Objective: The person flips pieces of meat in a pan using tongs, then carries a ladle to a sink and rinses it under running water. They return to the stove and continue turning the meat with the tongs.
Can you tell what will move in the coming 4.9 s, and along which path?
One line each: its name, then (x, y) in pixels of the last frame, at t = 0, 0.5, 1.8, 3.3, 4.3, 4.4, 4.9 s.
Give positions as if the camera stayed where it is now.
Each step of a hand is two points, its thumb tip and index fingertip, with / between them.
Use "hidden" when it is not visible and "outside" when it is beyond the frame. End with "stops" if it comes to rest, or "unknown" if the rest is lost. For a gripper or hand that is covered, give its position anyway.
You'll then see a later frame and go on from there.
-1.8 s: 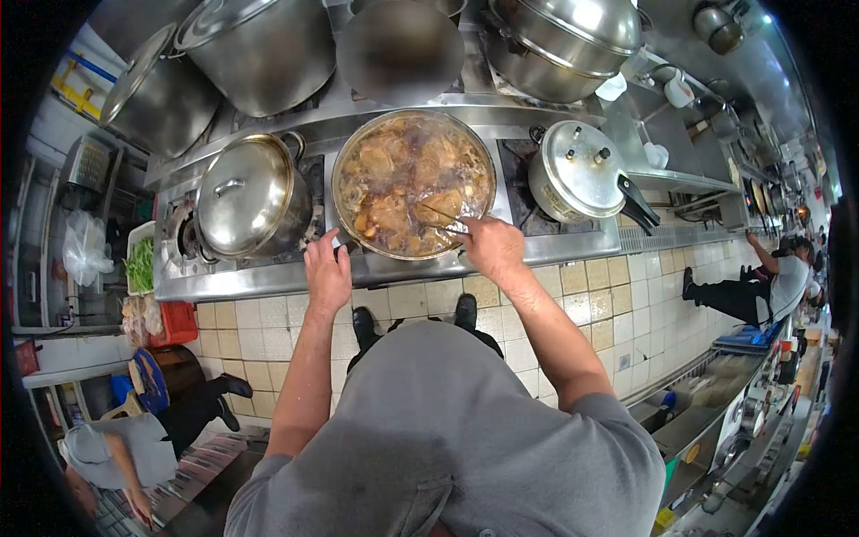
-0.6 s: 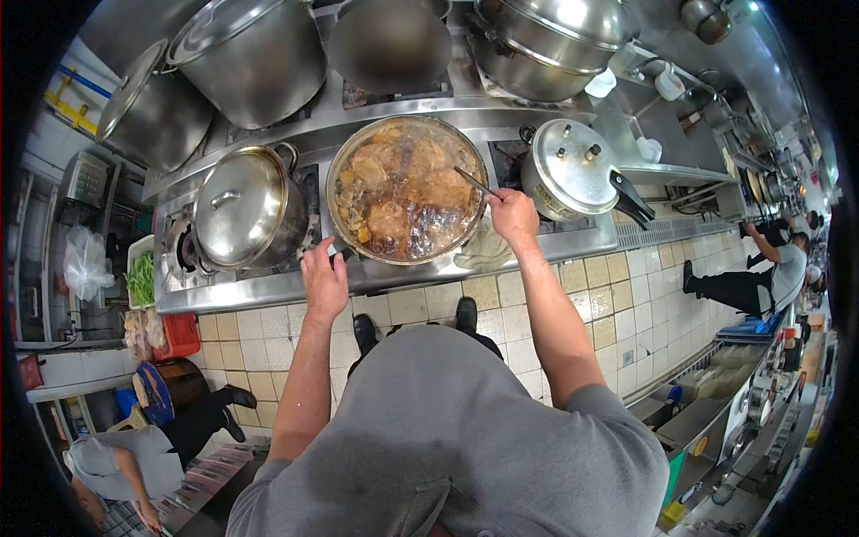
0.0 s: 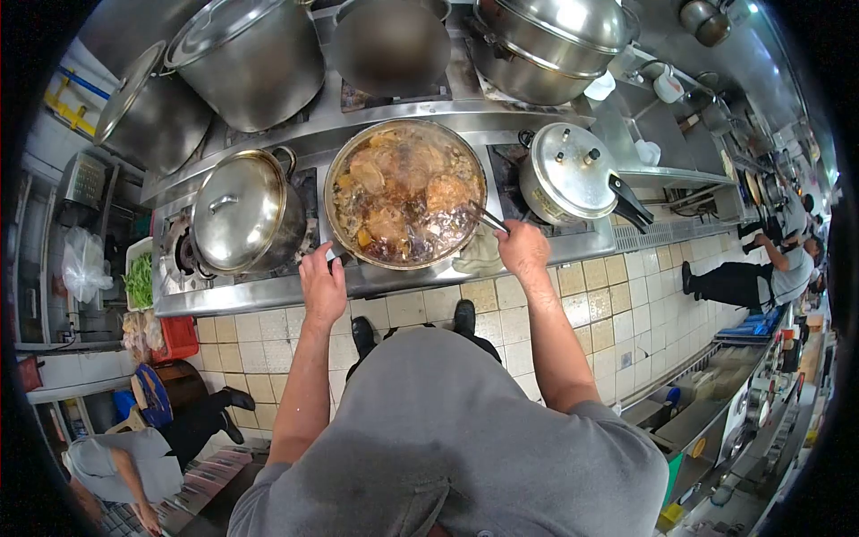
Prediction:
metal tongs: (490, 219) (484, 228) (438, 243) (429, 243) hidden hidden (400, 205)
rounded piece of browned meat: (448, 196) (439, 200) (431, 210) (432, 203) stops
right hand: (498, 230)/(505, 227) (498, 234)/(503, 231) (446, 252)/(459, 248) (442, 252)/(449, 245) (353, 209)/(353, 201) (364, 204)/(363, 196) (426, 199)/(426, 192)

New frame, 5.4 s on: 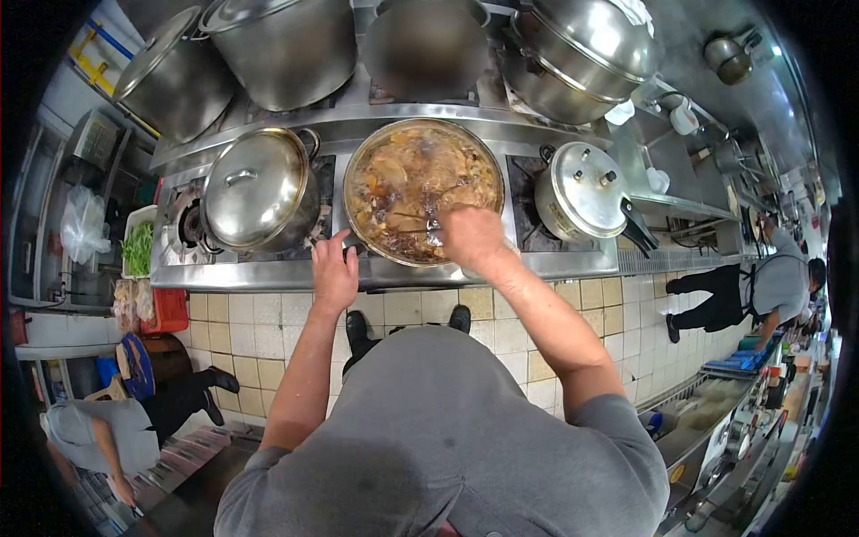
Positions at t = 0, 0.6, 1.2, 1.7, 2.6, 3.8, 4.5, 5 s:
metal tongs: (420, 223) (378, 198) (436, 206) (464, 214) (423, 234) (447, 218) (458, 227) (447, 215)
right hand: (452, 228)/(453, 227) (397, 207)/(398, 205) (458, 204)/(455, 198) (484, 219)/(485, 215) (446, 233)/(446, 230) (461, 225)/(469, 225) (473, 230)/(480, 234) (459, 223)/(470, 225)

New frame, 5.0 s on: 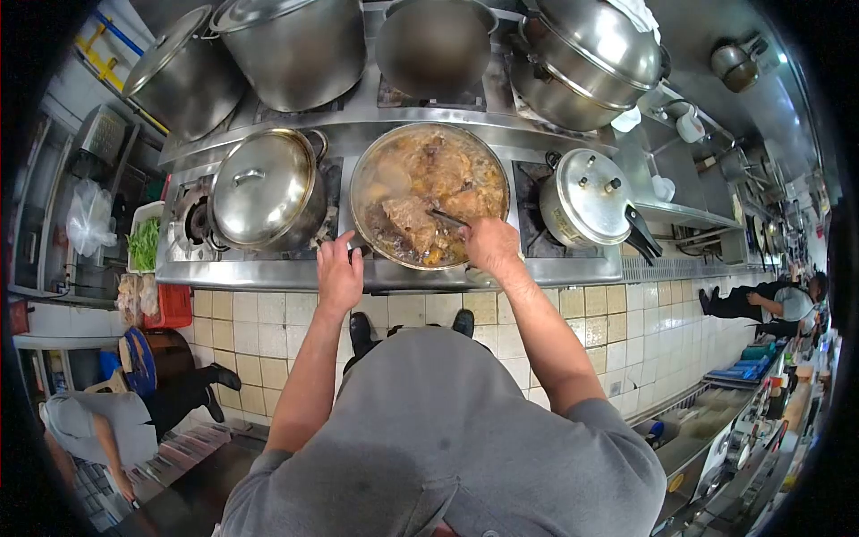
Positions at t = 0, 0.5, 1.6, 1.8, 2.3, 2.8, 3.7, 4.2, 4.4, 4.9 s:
metal tongs: (452, 219) (426, 236) (419, 193) (424, 183) (436, 173) (435, 180) (442, 176) (446, 174) (448, 185) (452, 197)
thick pale brown piece of meat: (392, 176) (392, 176) (392, 176) (394, 167) (405, 151) (405, 162) (398, 169) (408, 173) stops
right hand: (464, 227)/(474, 229) (446, 244)/(454, 241) (427, 199)/(443, 203) (437, 187)/(445, 197) (450, 175)/(444, 188) (448, 179)/(443, 192) (415, 139)/(423, 133) (459, 186)/(464, 185) (462, 198)/(467, 194) (465, 210)/(474, 212)

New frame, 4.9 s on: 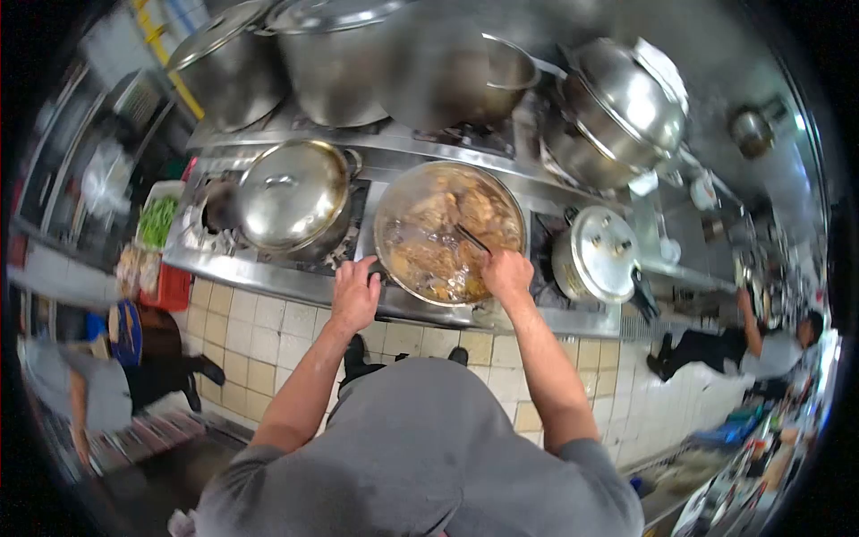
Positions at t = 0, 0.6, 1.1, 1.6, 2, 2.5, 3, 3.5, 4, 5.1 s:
metal tongs: (474, 239) (470, 242) (466, 210) (472, 232) (478, 242) (471, 244) (477, 210) (504, 332) (518, 420) (494, 428)
left hand: (374, 273)/(370, 254) (375, 273)/(374, 254) (378, 276)/(374, 255) (378, 274)/(374, 254) (376, 274)/(373, 254) (377, 273)/(373, 254) (377, 273)/(374, 253) (382, 284)/(382, 259) (379, 293)/(376, 258) (334, 419)/(325, 406)
right hand: (484, 253)/(491, 256) (479, 247)/(486, 252) (474, 220)/(487, 221) (481, 246)/(488, 244) (489, 251)/(498, 255) (481, 257)/(483, 258) (483, 235)/(489, 235) (469, 268)/(478, 274) (507, 429)/(508, 435) (491, 442)/(491, 447)

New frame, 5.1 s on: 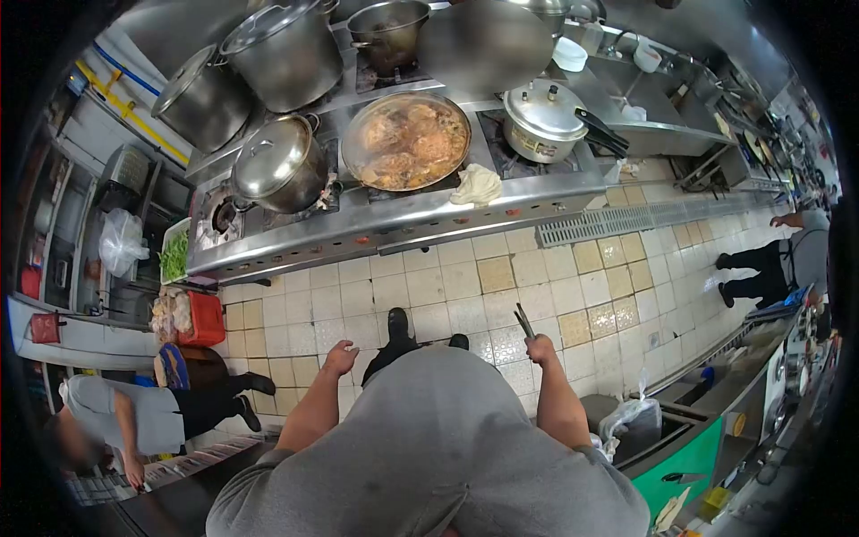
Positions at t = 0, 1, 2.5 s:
metal tongs: (525, 322) (528, 345) (522, 351)
right hand: (526, 337)/(529, 345) (526, 358)/(529, 369) (521, 362)/(525, 373)

